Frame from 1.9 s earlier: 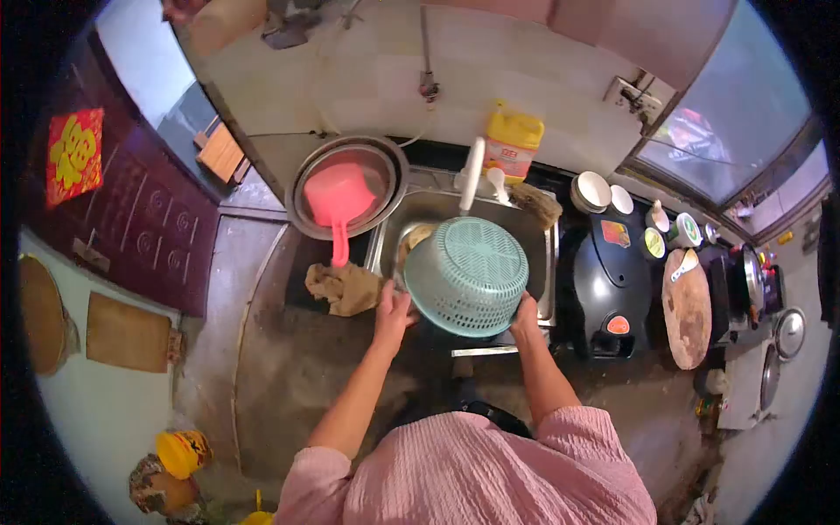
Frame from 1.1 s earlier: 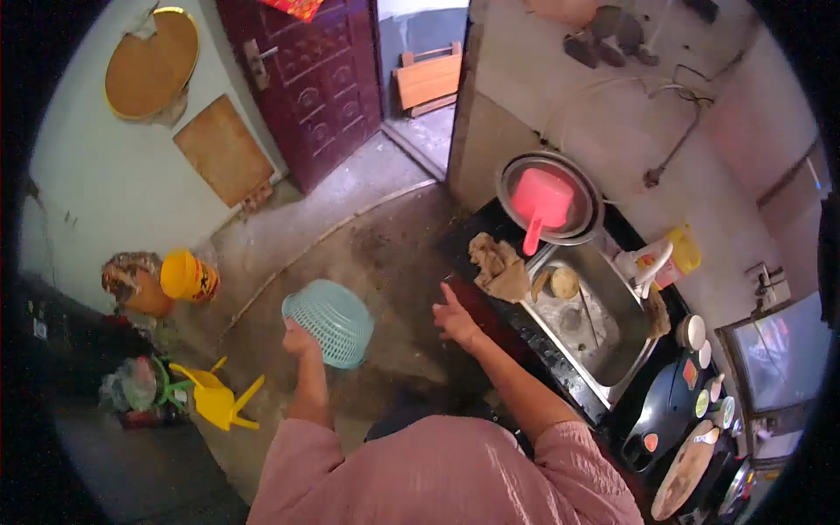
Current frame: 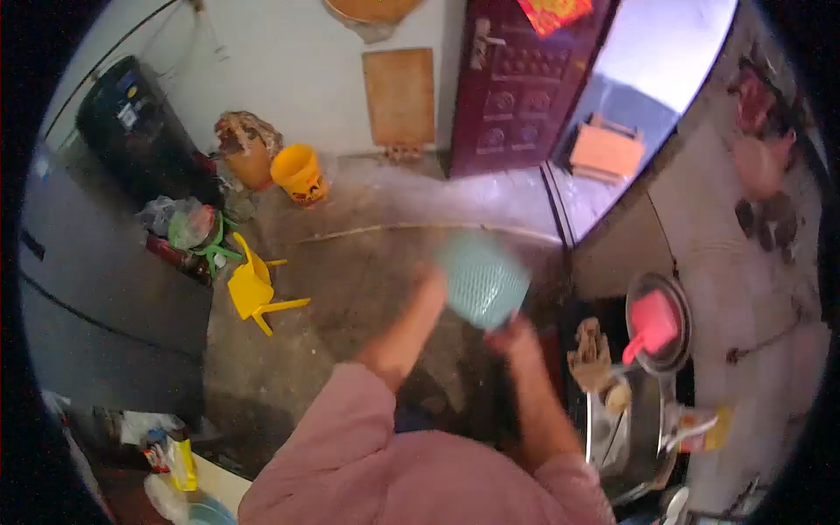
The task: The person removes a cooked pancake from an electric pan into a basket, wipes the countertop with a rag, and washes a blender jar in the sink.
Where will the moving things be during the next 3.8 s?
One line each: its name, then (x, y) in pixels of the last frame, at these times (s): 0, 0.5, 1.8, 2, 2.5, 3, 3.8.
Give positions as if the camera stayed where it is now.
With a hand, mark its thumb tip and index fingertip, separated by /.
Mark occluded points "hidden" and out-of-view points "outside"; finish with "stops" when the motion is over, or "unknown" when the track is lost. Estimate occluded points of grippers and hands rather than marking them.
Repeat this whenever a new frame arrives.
light blue plastic colander basket: (483, 281) (496, 250) (622, 394) (614, 433) outside outside outside
left hand: (441, 237)/(451, 237) (450, 212)/(466, 210) (555, 441)/(568, 440) (540, 470)/(555, 472) outside outside outside
right hand: (524, 304)/(513, 297) (530, 299)/(519, 296) (575, 455)/(571, 433) (568, 478)/(567, 466) outside outside outside

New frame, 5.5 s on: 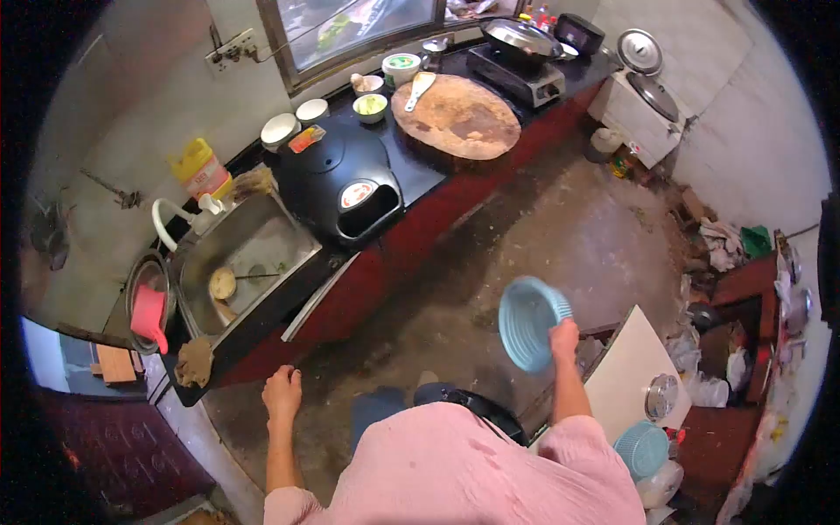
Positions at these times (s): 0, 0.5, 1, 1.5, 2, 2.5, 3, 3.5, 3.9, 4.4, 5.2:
light blue plastic colander basket: (533, 323) (551, 340) (567, 303) (461, 105) (443, 92) stops
black electric pan lid: (337, 179) (337, 179) (337, 179) (337, 179) (337, 179) (337, 179) (337, 179) (337, 179) (333, 173) (334, 177) (294, 136)
left hand: (295, 372)/(291, 369) (397, 321)/(399, 303) (388, 301)/(389, 289) (370, 230)/(373, 228) (315, 258)/(319, 255) (321, 241)/(324, 237) (322, 256)/(327, 252) (314, 268)/(319, 264) (321, 263)/(323, 260) (328, 257)/(331, 254) (318, 265)/(321, 262)
right hand: (560, 328)/(565, 325) (570, 330)/(575, 328) (590, 293)/(590, 292) (493, 136)/(492, 140) (466, 144)/(457, 163) (401, 178)/(400, 175) (383, 219)/(373, 211) (383, 226)/(373, 216) (382, 221)/(376, 215) (380, 224)/(375, 218) (318, 109)/(308, 101)

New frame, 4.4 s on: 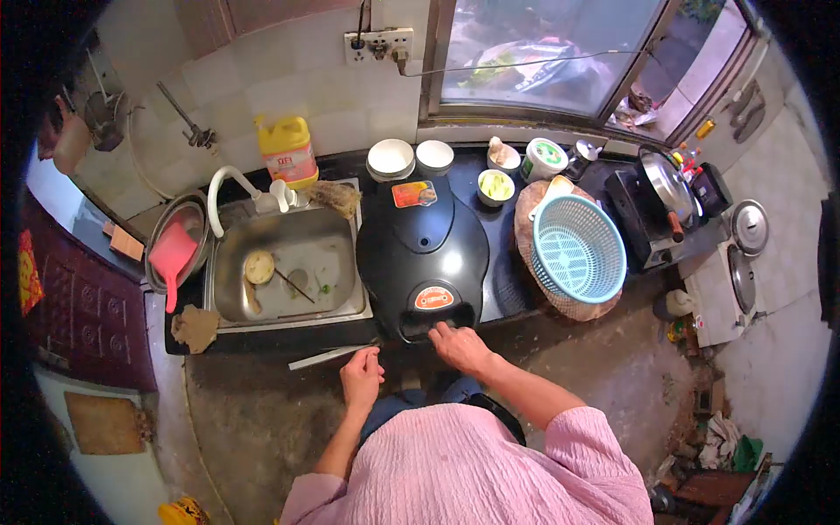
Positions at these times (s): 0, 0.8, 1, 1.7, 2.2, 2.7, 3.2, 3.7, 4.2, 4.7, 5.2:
light blue plastic colander basket: (579, 249) (579, 249) (579, 249) (579, 249) (579, 249) (579, 249) (587, 245) (601, 250) stops
black electric pan lid: (423, 256) (404, 206) (405, 165) (404, 124) stops
white rice paddle: (556, 190) (556, 190) (556, 190) (556, 190) (556, 190) (556, 190) (556, 190) (556, 190) (546, 196) (431, 328) (422, 316)
left hand: (373, 354)/(378, 350) (360, 353)/(364, 349) (351, 359)/(357, 356) (336, 386)/(341, 382) (366, 360)/(369, 357) (376, 318)/(379, 315) (386, 313)/(391, 311) (545, 226)/(543, 220) (537, 218)/(532, 217) (428, 369)/(417, 352) (417, 342)/(417, 334)
right hand: (442, 346)/(440, 337) (446, 226)/(439, 205) (435, 139)/(433, 126) (390, 54)/(406, 50) (429, 89)/(434, 79) (493, 283)/(492, 281) (572, 278)/(553, 281) (616, 289)/(597, 303) (573, 300)/(571, 312) (487, 296)/(484, 295) (463, 292)/(460, 291)

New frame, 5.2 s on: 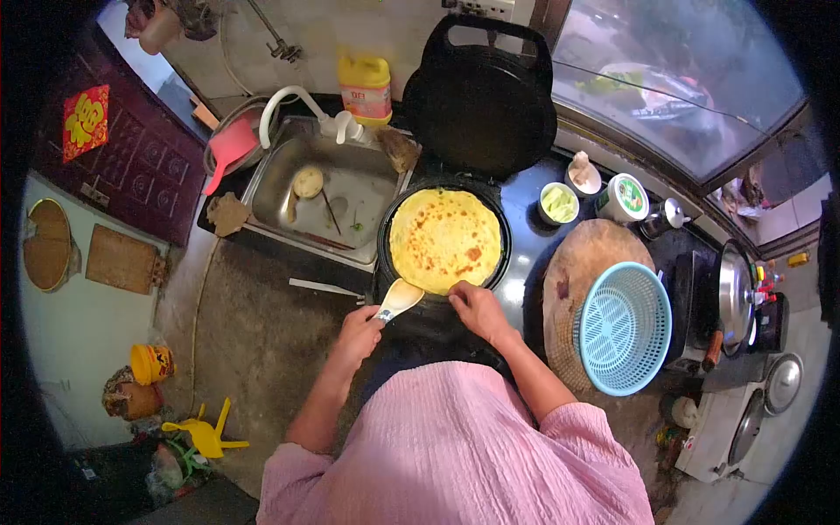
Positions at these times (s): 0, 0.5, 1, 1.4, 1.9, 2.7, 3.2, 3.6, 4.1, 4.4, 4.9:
round yellow pancake: (445, 240) (445, 238) (447, 237) (444, 247) (613, 218) (621, 341) (619, 338) (624, 337) (628, 337) (637, 337) (645, 335)
white rice paddle: (396, 301) (398, 293) (400, 281) (385, 292) (559, 257) (632, 296) (613, 278) (658, 364) (640, 336) stops
left hand: (382, 321)/(389, 313) (390, 307)/(394, 308) (408, 287)/(410, 286) (387, 299)/(397, 293) (560, 268)/(569, 254) (591, 310)/(589, 309) (576, 306)/(572, 309) (618, 373)/(624, 366) (614, 345)/(610, 341) (620, 338)/(615, 340) (617, 337)/(613, 339)
right hand: (454, 297)/(455, 294) (443, 282)/(440, 267) (433, 248)/(441, 232) (421, 259)/(436, 239) (623, 247)/(648, 230) (628, 388)/(629, 382) (613, 386)/(618, 375) (616, 385)/(618, 374) (624, 382)/(625, 369) (638, 380)/(646, 376) (648, 350)/(663, 353)

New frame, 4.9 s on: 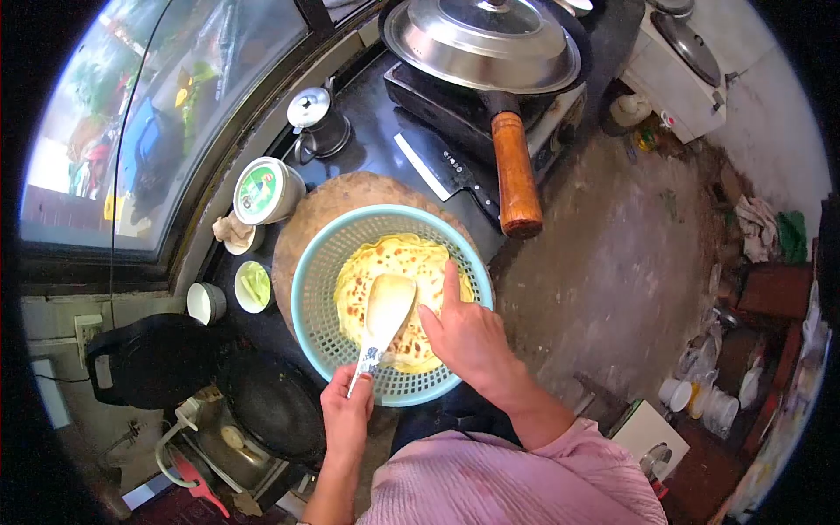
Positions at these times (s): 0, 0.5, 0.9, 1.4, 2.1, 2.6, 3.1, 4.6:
light blue plastic colander basket: (391, 304) (391, 304) (391, 304) (392, 305) (396, 309) (303, 376) (254, 442) (220, 484)
round yellow pancake: (402, 302) (404, 296) (410, 295) (400, 306) (394, 318) (295, 387) (248, 459) (266, 426)
white rice paddle: (383, 322) (393, 319) (409, 306) (269, 325) (300, 330) stops
left hand: (367, 373)/(372, 372) (377, 372)/(379, 370) (389, 371)/(390, 361) (280, 386)/(286, 383) (277, 418)/(272, 406) (286, 453)/(283, 435) (248, 500)/(230, 485) outside
right hand: (424, 314)/(459, 265) (408, 327)/(443, 277) (431, 323)/(443, 284) (476, 320)/(481, 296) (472, 355)/(462, 342) (373, 409)/(368, 405) (285, 427)/(269, 406) (288, 439)/(271, 439)

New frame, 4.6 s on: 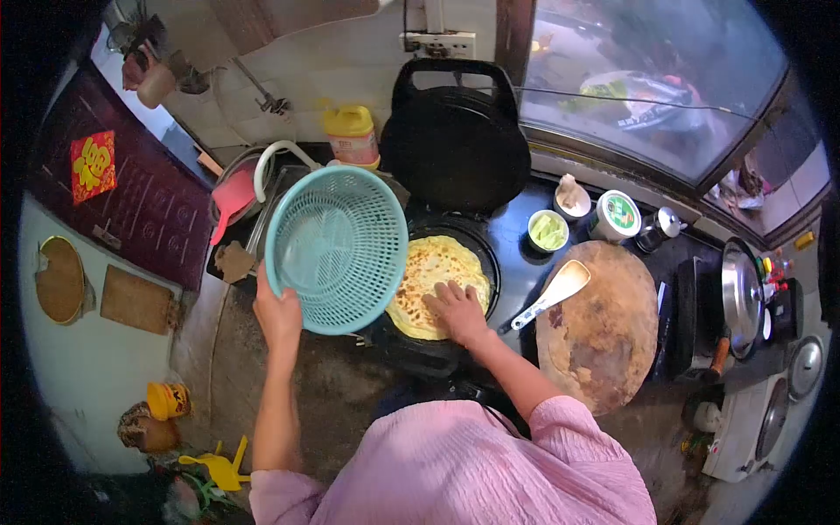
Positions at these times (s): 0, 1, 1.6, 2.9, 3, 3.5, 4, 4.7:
light blue plastic colander basket: (336, 249) (634, 337) (634, 301) (627, 296) stops
left hand: (284, 290)/(269, 257) (551, 339)/(547, 305) (544, 338)/(533, 324) (412, 363)/(404, 354) (417, 364)/(409, 353) (427, 371)/(416, 361) (431, 371)/(416, 361) (433, 371)/(410, 359)
right hand: (439, 314)/(428, 296) (622, 400)/(626, 390) (641, 350)/(634, 346) (587, 406)/(569, 402) (586, 407)/(568, 404) (583, 402)/(560, 416) (538, 173)/(541, 169) (497, 92)/(507, 82)

